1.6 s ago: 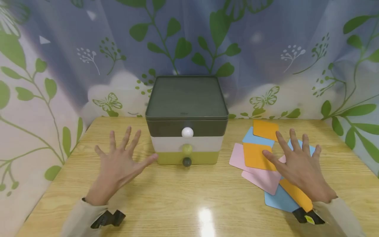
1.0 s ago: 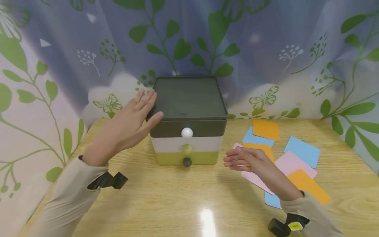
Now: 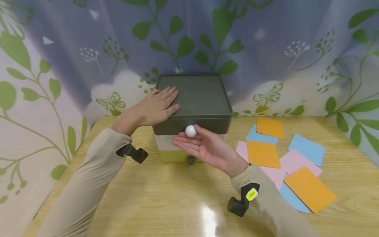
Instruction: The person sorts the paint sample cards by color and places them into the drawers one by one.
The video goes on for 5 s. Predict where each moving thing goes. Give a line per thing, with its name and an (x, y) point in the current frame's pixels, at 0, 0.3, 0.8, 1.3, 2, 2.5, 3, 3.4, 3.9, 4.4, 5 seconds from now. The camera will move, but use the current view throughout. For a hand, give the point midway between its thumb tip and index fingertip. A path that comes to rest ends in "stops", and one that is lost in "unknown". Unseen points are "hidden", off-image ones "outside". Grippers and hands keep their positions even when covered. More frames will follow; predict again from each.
dark green drawer with white knob: (191, 126) (191, 126) (192, 129) (191, 134) (192, 144) (193, 151) (193, 153) (192, 154) (186, 155) stops
right hand: (188, 128) (188, 129) (189, 134) (188, 143) (189, 165) (190, 182) (190, 188) (189, 189) (181, 189) (211, 191) (261, 148)

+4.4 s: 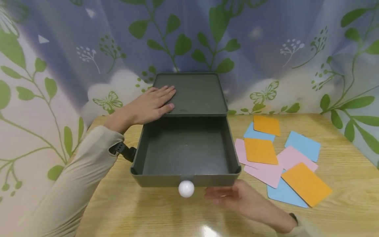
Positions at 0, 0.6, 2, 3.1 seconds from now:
orange card: (261, 151) (260, 151) (269, 131) (190, 155)
right hand: (210, 188) (258, 145) (278, 129) (255, 136)

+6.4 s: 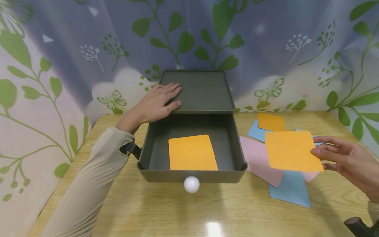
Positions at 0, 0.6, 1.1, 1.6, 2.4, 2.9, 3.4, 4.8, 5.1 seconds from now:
orange card: (293, 151) (269, 137) (237, 139) (214, 150) (203, 154) stops
orange card: (271, 122) (271, 122) (271, 122) (271, 122) (271, 122) (271, 122) (271, 141) (274, 132) (275, 125)
right hand: (308, 145) (286, 134) (255, 130) (240, 125) (269, 125) (265, 135) (266, 143) (281, 126) (288, 126)

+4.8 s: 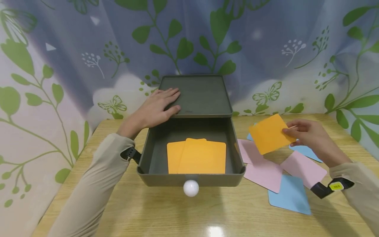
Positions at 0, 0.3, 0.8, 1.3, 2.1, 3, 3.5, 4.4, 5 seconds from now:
dark green drawer with white knob: (191, 152) (191, 152) (191, 152) (191, 152) (191, 152) (191, 152) (191, 152) (193, 134) (193, 125)
orange card: (272, 134) (273, 128) (262, 131) (264, 129) (190, 153) (182, 158) (182, 158) (182, 158) hidden
right hand: (279, 129) (286, 128) (279, 132) (280, 131) (230, 133) (219, 198) (186, 196) (185, 155) (185, 138)

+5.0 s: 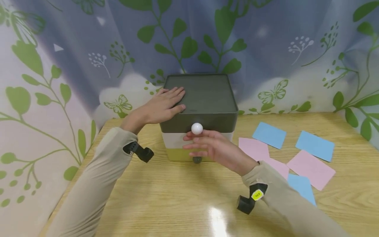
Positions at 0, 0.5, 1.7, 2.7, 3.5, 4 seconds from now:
white drawer with green knob: (187, 141) (197, 141) (197, 144) (195, 152) (197, 154) (197, 157)
right hand: (190, 137) (197, 150) (195, 151) (198, 166) (197, 170) (196, 176)

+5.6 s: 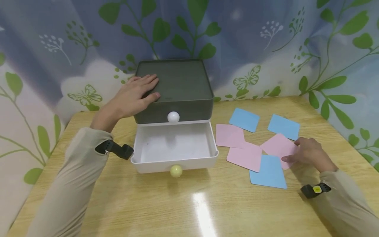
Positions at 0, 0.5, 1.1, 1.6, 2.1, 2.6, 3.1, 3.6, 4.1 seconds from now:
pink card: (280, 149) (291, 137) (248, 138) (216, 135) (176, 141) stops
pink card: (245, 156) (245, 156) (245, 156) (245, 156) (245, 156) (243, 157) (245, 157) (243, 166) (243, 167)
right hand: (285, 151) (295, 131) (261, 136) (231, 131) (236, 134) (245, 152) (247, 152) (244, 155) (243, 155)

